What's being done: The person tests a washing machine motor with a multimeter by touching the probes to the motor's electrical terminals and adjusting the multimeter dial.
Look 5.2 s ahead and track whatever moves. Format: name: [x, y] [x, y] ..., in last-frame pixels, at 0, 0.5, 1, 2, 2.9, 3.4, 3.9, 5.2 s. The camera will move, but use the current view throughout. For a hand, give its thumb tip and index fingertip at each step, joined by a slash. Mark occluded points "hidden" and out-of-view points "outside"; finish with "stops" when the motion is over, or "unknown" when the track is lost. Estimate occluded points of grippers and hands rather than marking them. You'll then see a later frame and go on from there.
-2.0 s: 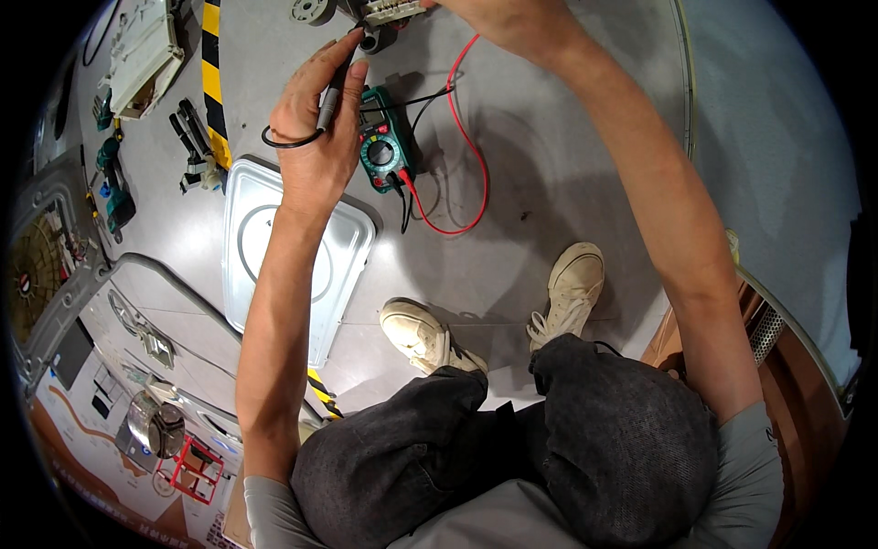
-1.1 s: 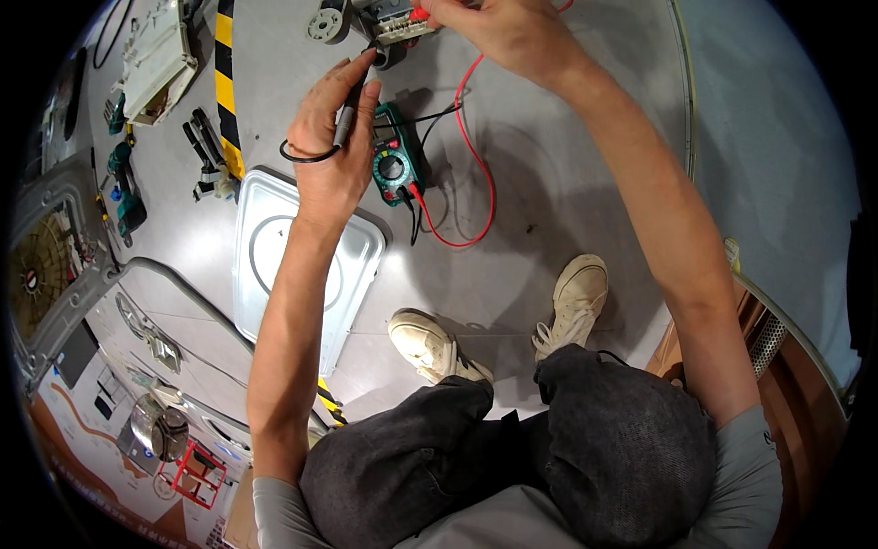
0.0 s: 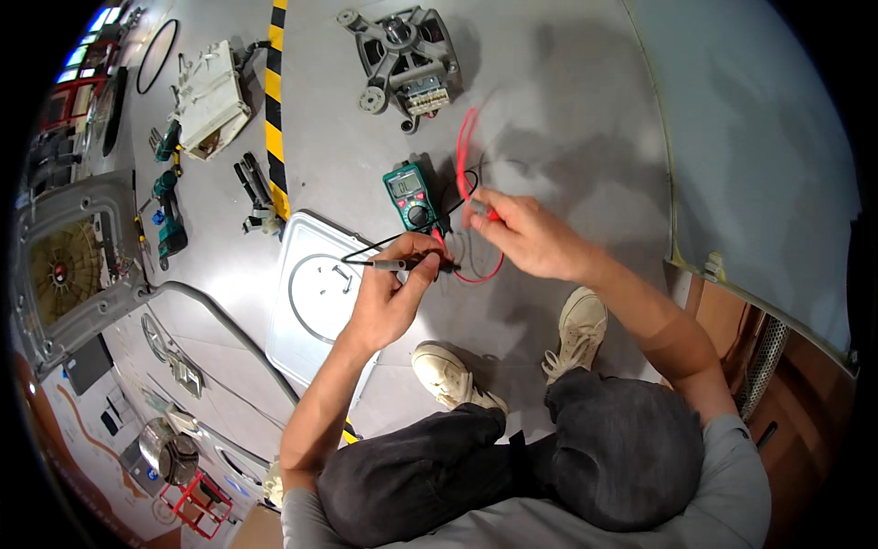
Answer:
black multimeter probe: [409, 264] [381, 290] [322, 379] hidden hidden hidden hidden hidden
red multimeter probe: [491, 215] [400, 225] [367, 444] hidden hidden hidden hidden hidden
left hand: [432, 259]/[443, 254] [362, 243]/[384, 220] [273, 327]/[316, 314] [424, 468]/[417, 449] [404, 469]/[405, 447] [401, 467]/[400, 448] [404, 467]/[407, 436] [426, 464]/[414, 438]
right hand: [478, 219]/[477, 211] [414, 245]/[413, 228] [292, 437]/[302, 327] [432, 451]/[451, 418] [435, 475]/[456, 434] [440, 502]/[459, 467] [426, 504]/[450, 471] [453, 452]/[456, 445]

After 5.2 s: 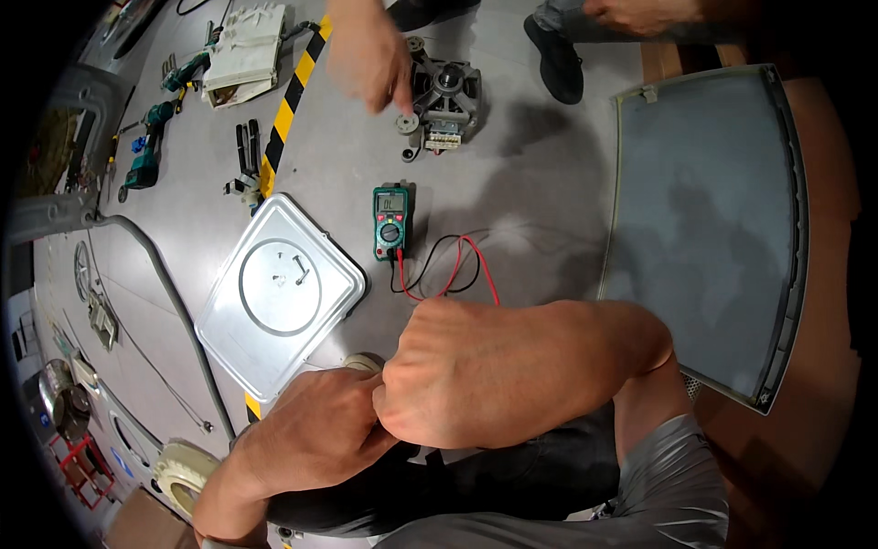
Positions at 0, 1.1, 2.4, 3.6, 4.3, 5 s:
right hand: [441, 409]/[444, 403] [444, 413]/[450, 400] [448, 404]/[448, 394] [435, 398]/[442, 387] [428, 395]/[439, 381] [434, 396]/[445, 377]

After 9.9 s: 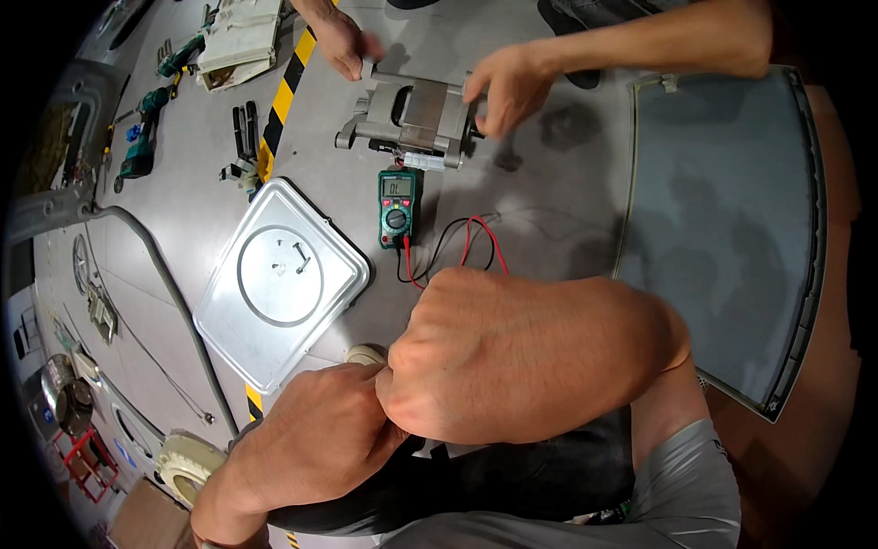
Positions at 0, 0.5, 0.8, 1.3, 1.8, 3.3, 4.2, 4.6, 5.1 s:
left hand: [405, 427]/[391, 412] [408, 426]/[396, 411] [407, 425]/[397, 411] [407, 424]/[393, 414] [411, 424]/[397, 412] [423, 407]/[408, 380] [406, 414]/[407, 384] [404, 418]/[412, 382] [413, 412]/[405, 390]
right hand: [453, 398]/[463, 385] [454, 397]/[465, 379] [456, 398]/[465, 378] [456, 400]/[465, 378] [463, 396]/[470, 379] [474, 373]/[483, 351] [470, 370]/[481, 353] [477, 371]/[490, 354] [477, 370]/[489, 352]

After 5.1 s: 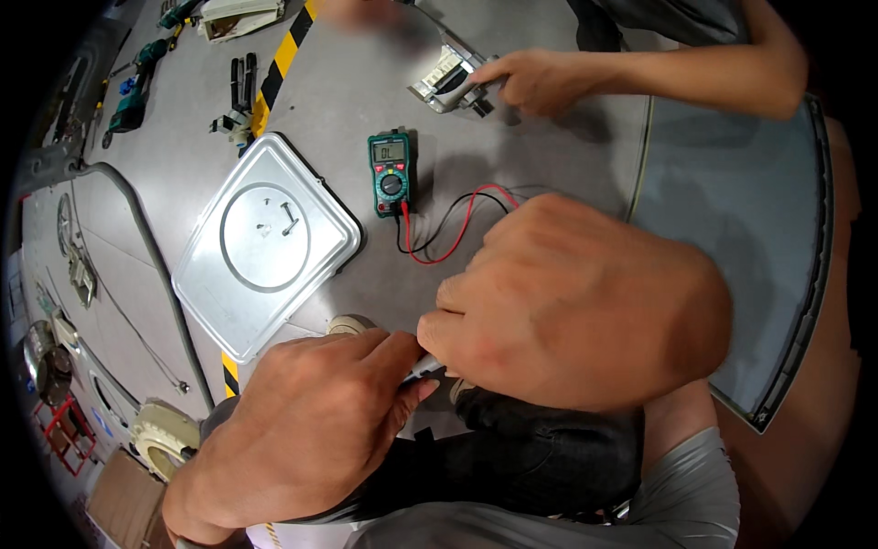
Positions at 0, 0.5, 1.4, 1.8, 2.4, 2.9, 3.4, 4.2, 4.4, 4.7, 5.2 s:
black multimeter probe: [423, 368] [442, 322] [490, 247] [515, 216] [515, 224] [513, 195] [508, 164] [475, 138] [474, 120] [485, 104] [501, 110]
red multimeter probe: hidden [454, 329] [480, 278] [519, 229] [521, 233] [516, 207] [509, 174] [473, 152] [476, 133] [486, 115] [500, 122]
grey washing machine motor: [446, 71] [446, 71] [446, 71] [446, 71] [446, 71] [446, 71] [446, 71] [446, 71] [446, 71] [446, 71] [480, 50]
left hand: [410, 397]/[402, 370] [430, 337]/[412, 329] [499, 257]/[500, 276] [404, 149]/[403, 149] [391, 85]/[382, 84] [395, 73]/[399, 75] [396, 62]/[405, 63] [411, 124]/[414, 130] [399, 115]/[404, 125] [398, 104]/[393, 97] [411, 61]/[456, 28]
right hand: [491, 351]/[509, 332] [478, 329]/[490, 301] [487, 213]/[427, 235] [547, 169]/[486, 200] [545, 176]/[508, 204] [537, 166]/[506, 186] [529, 146]/[497, 167] [478, 122]/[456, 139] [484, 104]/[459, 116] [491, 90]/[469, 95] [510, 97]/[486, 98]

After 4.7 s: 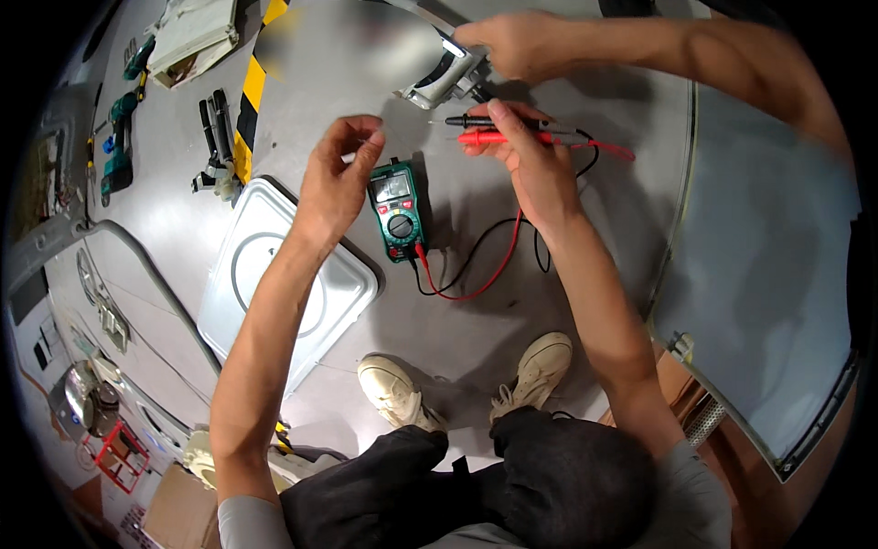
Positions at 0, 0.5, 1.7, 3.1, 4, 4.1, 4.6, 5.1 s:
black multimeter probe: [497, 122] [519, 127] [540, 117] [511, 126] [511, 125] [504, 120] [505, 116] [498, 186]
red multimeter probe: [499, 137] [519, 144] [537, 139] [510, 146] [512, 143] [509, 139] [510, 134] [503, 210]
grey washing machine motor: [434, 63] [425, 62] [438, 84] [426, 87] [426, 96] stops
left hand: [384, 137]/[378, 123] [390, 74]/[439, 21] [433, 137]/[375, 92] [365, 99]/[381, 97] [410, 139]/[401, 69] [410, 136]/[401, 69] [392, 129]/[383, 89] [440, 165]/[472, 166]
right hand: [501, 103]/[474, 110] [528, 108]/[497, 111] [558, 103]/[515, 91] [485, 117]/[466, 104] [483, 111]/[460, 99] [473, 108]/[456, 100] [469, 104]/[455, 100] [451, 180]/[449, 143]

